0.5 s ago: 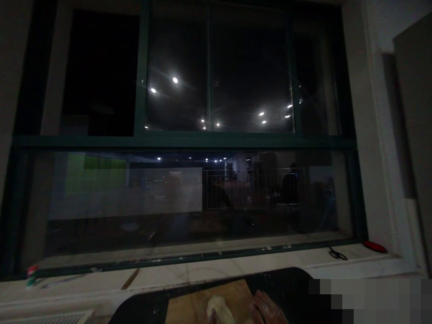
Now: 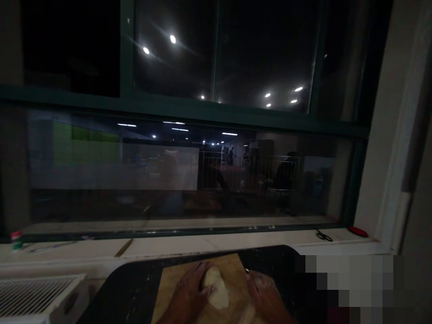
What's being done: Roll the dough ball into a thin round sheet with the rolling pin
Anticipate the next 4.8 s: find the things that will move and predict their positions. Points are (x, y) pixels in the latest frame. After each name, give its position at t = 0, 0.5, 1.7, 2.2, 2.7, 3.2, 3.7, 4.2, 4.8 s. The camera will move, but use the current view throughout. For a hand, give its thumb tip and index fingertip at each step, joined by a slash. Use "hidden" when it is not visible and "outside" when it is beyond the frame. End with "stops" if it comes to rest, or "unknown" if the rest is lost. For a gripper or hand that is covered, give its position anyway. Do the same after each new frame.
wooden rolling pin: (248, 313) outside (228, 301) (218, 278) (222, 289) (219, 290) (219, 285) (222, 288) (223, 290)
pale dough: (216, 288) (220, 296) (217, 283) (217, 279) (217, 284) (217, 289) (217, 285) stops
left hand: (208, 290)/(210, 266) (217, 284)/(219, 264) (206, 296)/(212, 283) unknown
right hand: (249, 279)/(244, 279) (249, 279)/(244, 282) (244, 288)/(238, 281) (228, 254)/(221, 253) (235, 270)/(229, 266) (230, 264)/(233, 271) (229, 269)/(222, 261) (233, 269)/(226, 264) (235, 272)/(229, 266)

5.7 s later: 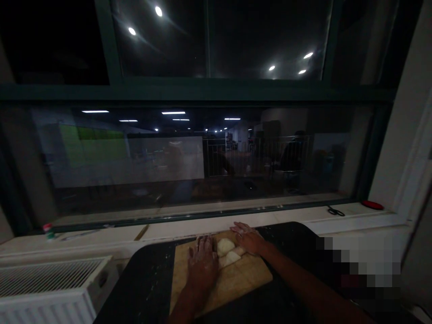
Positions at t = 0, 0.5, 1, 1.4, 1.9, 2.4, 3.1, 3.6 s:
wooden rolling pin: (230, 257) (236, 268) (227, 254) (232, 259) (228, 252) (230, 256) (225, 246) (225, 250)
left hand: (210, 254)/(212, 238) (220, 272)/(221, 255) (210, 267)/(213, 254) (211, 269)/(216, 252) (206, 267)/(213, 256) (212, 265)/(217, 252) (209, 268)/(216, 256) (213, 260)/(214, 246)
right hand: (236, 234)/(231, 230) (250, 255)/(247, 253) unknown

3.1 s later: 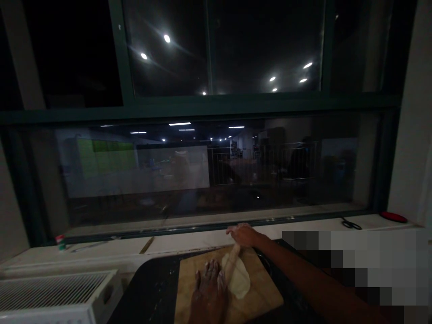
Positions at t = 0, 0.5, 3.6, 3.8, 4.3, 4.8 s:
wooden rolling pin: (231, 263) (231, 267) (235, 267) (238, 269) (243, 274) (237, 265)
left hand: (214, 287)/(222, 273) (219, 278)/(219, 261) (218, 278)/(220, 264) (223, 273)/(221, 258) (230, 285)/(226, 265) (224, 274)/(220, 258)
right hand: (232, 233)/(228, 234) (235, 243)/(232, 243) (230, 239)/(228, 238) (241, 247)/(236, 243) (250, 255)/(245, 250) (231, 238)/(228, 239)

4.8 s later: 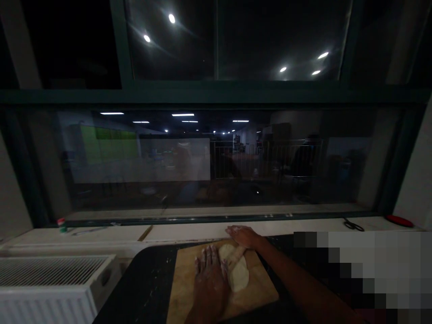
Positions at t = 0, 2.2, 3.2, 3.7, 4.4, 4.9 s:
wooden rolling pin: (234, 258) (252, 281) (231, 268) (244, 286) (232, 270) (242, 290)
pale dough: (234, 267) (233, 266) (233, 277) stops
left hand: (220, 266)/(217, 251) (232, 293)/(235, 269) (212, 282)/(219, 270) (227, 300)/(230, 275) (217, 280)/(220, 266) (230, 306)/(229, 277)
right hand: (229, 232)/(226, 232) (270, 264)/(263, 255) (235, 238)/(233, 239) (262, 272)/(253, 259) (235, 245)/(232, 243) (260, 276)/(252, 264)

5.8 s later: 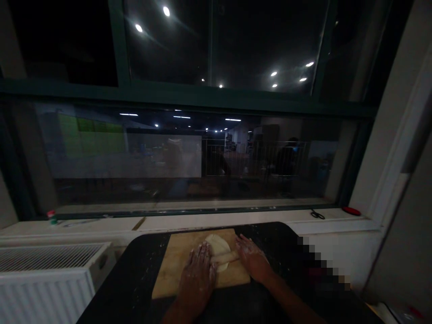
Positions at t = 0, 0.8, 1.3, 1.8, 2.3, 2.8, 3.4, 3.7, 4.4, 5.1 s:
wooden rolling pin: (225, 257) (215, 247) (229, 260) (213, 240) (219, 248) (215, 247) (220, 254) (220, 271) (215, 260) (210, 257)
pale dough: (217, 252) (217, 252) (216, 249) (218, 252) (218, 251) (218, 255) (214, 252) (215, 266) (211, 260) (210, 260)
left hand: (210, 265)/(211, 248) (201, 255)/(206, 242) (214, 278)/(219, 259) (202, 253)/(205, 239) (209, 258)/(211, 240) (206, 256)/(206, 241) (207, 264)/(206, 245) (206, 279)/(206, 256) (199, 264)/(199, 246) (202, 235)/(205, 226)

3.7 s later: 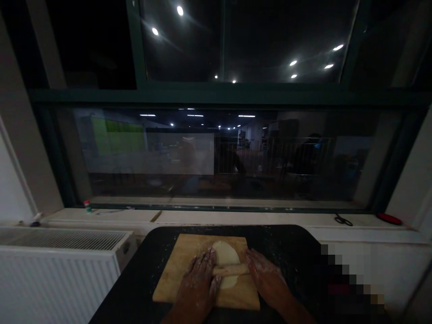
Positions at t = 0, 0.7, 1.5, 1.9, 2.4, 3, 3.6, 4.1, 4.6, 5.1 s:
wooden rolling pin: (231, 270) (226, 258) (221, 255) (219, 266) (219, 250) (217, 267) (217, 244) (213, 256) (217, 244) (216, 248)
pale dough: (225, 264) (222, 257) (221, 257) (220, 256) (221, 253) (220, 251) (220, 253) (219, 252) stops
left hand: (217, 276)/(217, 253) (210, 260)/(210, 243) (213, 232)/(217, 223) (206, 254)/(209, 238) (211, 221)/(213, 216) (199, 258)/(203, 251) (207, 231)/(211, 224) (198, 244)/(205, 234) (208, 228)/(213, 223) (203, 234)/(208, 229)

